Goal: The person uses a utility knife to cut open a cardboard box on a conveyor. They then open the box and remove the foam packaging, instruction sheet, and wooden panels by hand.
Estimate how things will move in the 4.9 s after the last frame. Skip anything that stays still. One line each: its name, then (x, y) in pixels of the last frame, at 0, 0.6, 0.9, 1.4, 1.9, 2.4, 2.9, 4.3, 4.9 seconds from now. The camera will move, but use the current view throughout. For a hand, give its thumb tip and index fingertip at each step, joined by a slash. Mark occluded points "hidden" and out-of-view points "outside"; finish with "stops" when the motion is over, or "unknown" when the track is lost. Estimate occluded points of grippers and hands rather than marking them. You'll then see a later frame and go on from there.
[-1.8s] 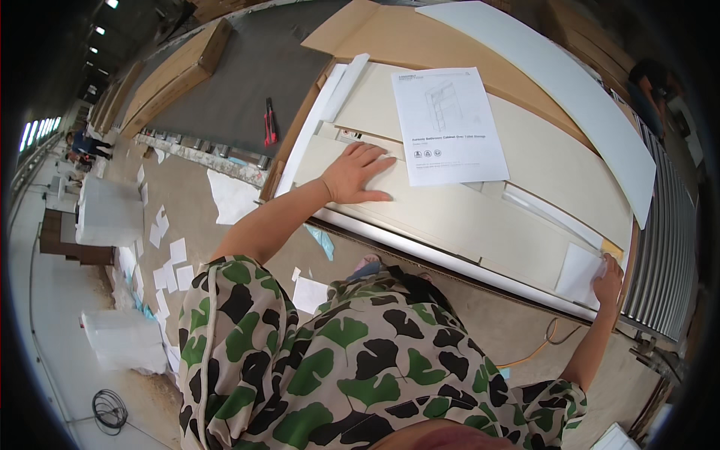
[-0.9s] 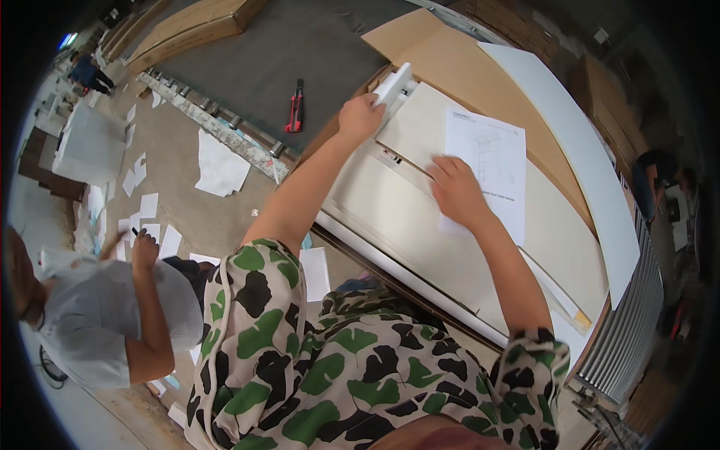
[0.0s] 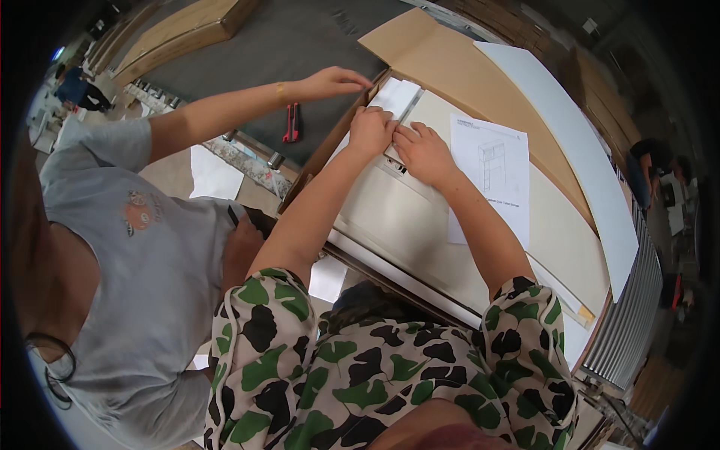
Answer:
small white rectangular foam sheet: (571, 337) (571, 337) (555, 339) (563, 340) (555, 335) (558, 331) (547, 278) (550, 316) (547, 313)
printed instruction sheet: (489, 180) (499, 200) (473, 186) (452, 148) stops
left hand: (394, 122)/(394, 117) (387, 135)/(387, 125) (460, 193)/(464, 180) (533, 336)/(566, 307) (535, 324)/(552, 294) (555, 312)/(559, 296) (516, 283)/(512, 268) (529, 309)/(529, 294) (483, 292)/(469, 276)
right hand: (401, 147)/(397, 134) (524, 257)/(527, 248) (563, 355)/(579, 322) (567, 341)/(581, 311) (578, 337)/(583, 325) (595, 323)/(595, 315) (562, 338)/(562, 331) (557, 330)/(562, 322) (558, 330)/(563, 321)

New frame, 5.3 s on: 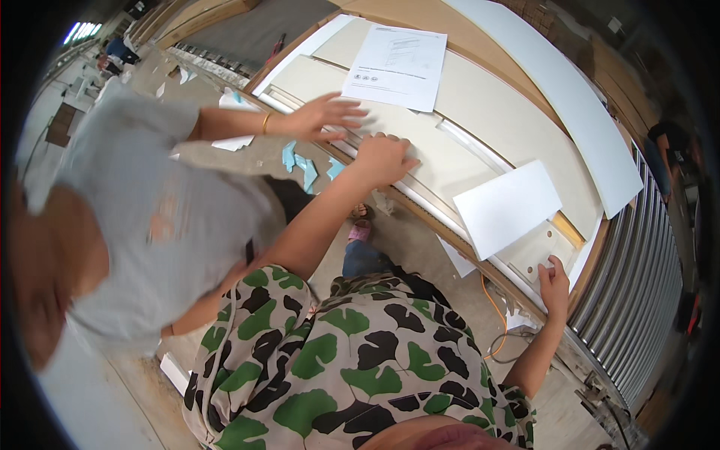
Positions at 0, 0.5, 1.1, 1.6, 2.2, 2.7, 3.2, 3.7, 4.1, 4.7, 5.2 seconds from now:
small white rectangular foam sheet: (507, 208) (507, 208) (521, 186) (497, 149) stops
printed instruction sheet: (396, 66) (396, 66) (396, 66) (396, 66) (396, 66) (396, 66) (396, 66) (396, 66) (385, 41) (390, 41) (385, 52)
long wide white foam sheet: (562, 84) (562, 84) (562, 84) (562, 84) (580, 49) (513, 76) stops
wide cream wooden panel: (478, 103) (478, 103) (478, 103) (478, 103) (478, 103) (464, 102) (458, 109) (466, 106) (473, 99) (473, 93) (466, 104)
left hand: (416, 159)/(403, 147) (411, 120)/(406, 81) (398, 94)/(394, 76) (401, 103)/(404, 83) (398, 101)/(402, 82) (403, 104)/(401, 82) (417, 107)/(421, 82) (421, 104)/(431, 87) (426, 84)/(431, 74) (426, 84)/(429, 74) (420, 101)/(420, 89)
right hand: (541, 265)/(549, 255) (545, 253)/(556, 246) (538, 205)/(553, 211) (593, 206)/(587, 207) (655, 164)/(651, 158) (547, 199)/(555, 190) (544, 199)/(564, 199) (554, 199)/(566, 199) (570, 224)/(584, 218) (511, 167)/(513, 147) (534, 219)/(543, 208)

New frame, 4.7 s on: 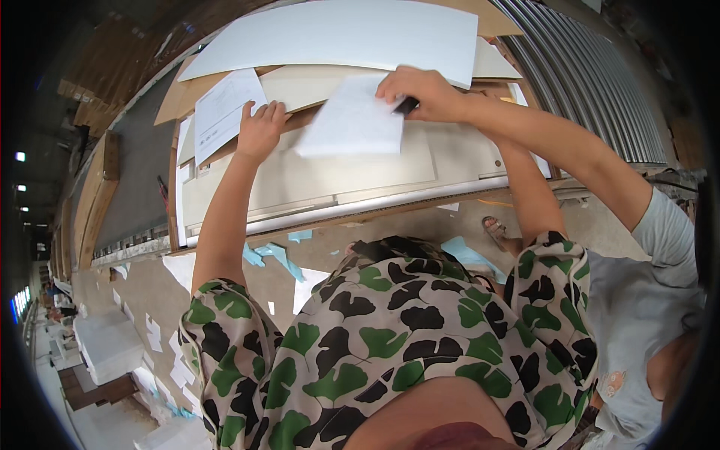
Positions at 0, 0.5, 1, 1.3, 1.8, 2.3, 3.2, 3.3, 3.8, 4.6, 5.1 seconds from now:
small white rectangular foam sheet: (354, 118) (354, 118) (354, 118) (354, 118) (354, 118) (354, 118) (354, 118) (354, 118) (424, 128) (496, 142) (496, 145)
long narrow cream wooden panel: (304, 180) (304, 180) (300, 182) (301, 182) (297, 181) (291, 178) (290, 181) (290, 183) (274, 180) stops
left hand: (282, 116)/(277, 107) (292, 132)/(283, 123) (318, 165)/(305, 147) (322, 165)/(306, 147) (310, 208)/(301, 164) (342, 203)/(348, 166) (258, 191)/(245, 172) (259, 198)/(243, 176) (252, 199)/(238, 175) (417, 151)/(426, 112) (447, 157)/(466, 111)
right hand: (401, 110)/(386, 95) (460, 122)/(458, 107) (411, 172)/(408, 136) (408, 169)/(406, 134) (413, 196)/(393, 147) (426, 183)/(388, 146) (425, 179)/(398, 148) (426, 179)/(399, 149) (437, 135)/(430, 117) (596, 233)/(598, 228) (544, 259)/(547, 254)

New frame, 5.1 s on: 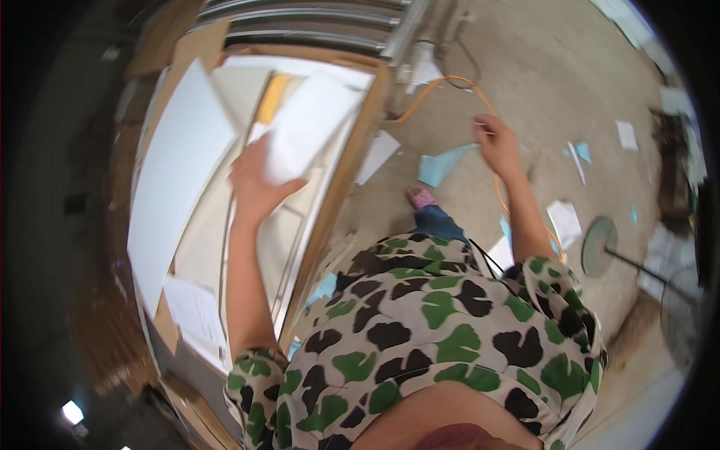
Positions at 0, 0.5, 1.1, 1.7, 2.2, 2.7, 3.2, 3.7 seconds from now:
small white rectangular foam sheet: (307, 126) (256, 218) (300, 182) (298, 175) (295, 175) (287, 175) (293, 184) (298, 173)
left hand: (298, 180)/(265, 135) (283, 266)/(243, 248) (294, 243)/(261, 234) (266, 325)/(243, 330) (259, 341)/(246, 344) (254, 338)/(249, 343) (249, 338)/(245, 343) (245, 337)/(240, 342)
right hand: (475, 124)/(473, 116) (451, 199)/(448, 191) (473, 174)/(475, 170) (305, 66)/(292, 54) (294, 135)/(278, 119) (297, 128)/(281, 98) (285, 130)/(279, 108) (286, 117)/(281, 102)

